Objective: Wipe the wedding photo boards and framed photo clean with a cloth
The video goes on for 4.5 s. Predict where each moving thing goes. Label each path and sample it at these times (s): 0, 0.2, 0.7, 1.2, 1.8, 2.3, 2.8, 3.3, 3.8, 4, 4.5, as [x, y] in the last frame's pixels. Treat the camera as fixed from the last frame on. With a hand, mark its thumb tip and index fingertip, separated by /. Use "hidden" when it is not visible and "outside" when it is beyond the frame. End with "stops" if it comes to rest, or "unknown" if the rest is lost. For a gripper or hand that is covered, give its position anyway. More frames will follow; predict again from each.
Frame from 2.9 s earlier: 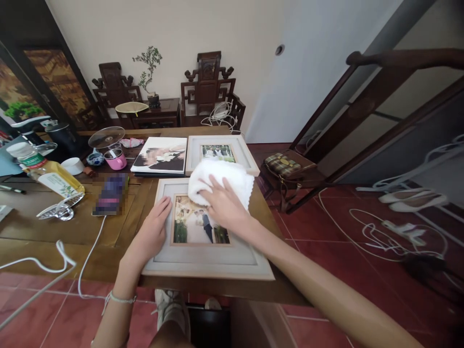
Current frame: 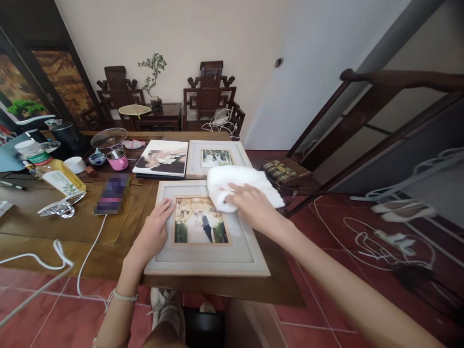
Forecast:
white cloth: [243, 189] [246, 222] [246, 174] [248, 238] [236, 202] [242, 222] [239, 218] [233, 192] [240, 247] [235, 225] [228, 210]
left hand: [161, 223]/[177, 205] [163, 220]/[176, 203] [162, 220]/[176, 204] [163, 218]/[176, 204] [164, 218]/[176, 204] [162, 219]/[175, 204] [160, 218]/[176, 202] [168, 211]/[176, 201] [165, 212]/[174, 199] [165, 214]/[176, 201] [172, 214]/[178, 200]
right hand: [244, 208]/[224, 207] [265, 248]/[230, 246] [249, 199]/[230, 201] [246, 266]/[229, 267] [238, 228]/[219, 223] [266, 258]/[233, 251] [242, 247]/[219, 240] [236, 217]/[217, 208] [247, 284]/[217, 278] [239, 256]/[210, 244] [223, 237]/[204, 227]

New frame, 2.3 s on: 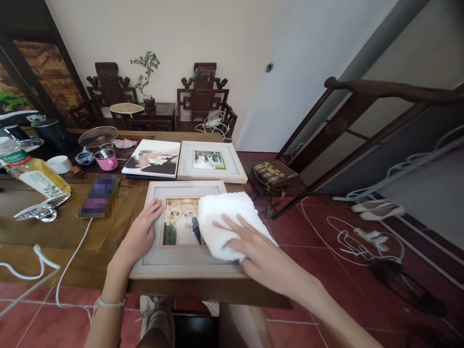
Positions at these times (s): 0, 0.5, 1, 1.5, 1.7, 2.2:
white cloth: [232, 224] [230, 220] [224, 194] [230, 249] [225, 227] [218, 213]
left hand: [152, 222]/[166, 206] [150, 221]/[167, 204] [158, 214]/[167, 203] [155, 214]/[164, 201] [155, 216]/[166, 203] [162, 216]/[169, 202]
right hand: [255, 260]/[223, 254] [232, 249]/[210, 243] [226, 219]/[208, 210] [236, 288]/[207, 282] [228, 259]/[201, 247] [213, 239]/[194, 230]

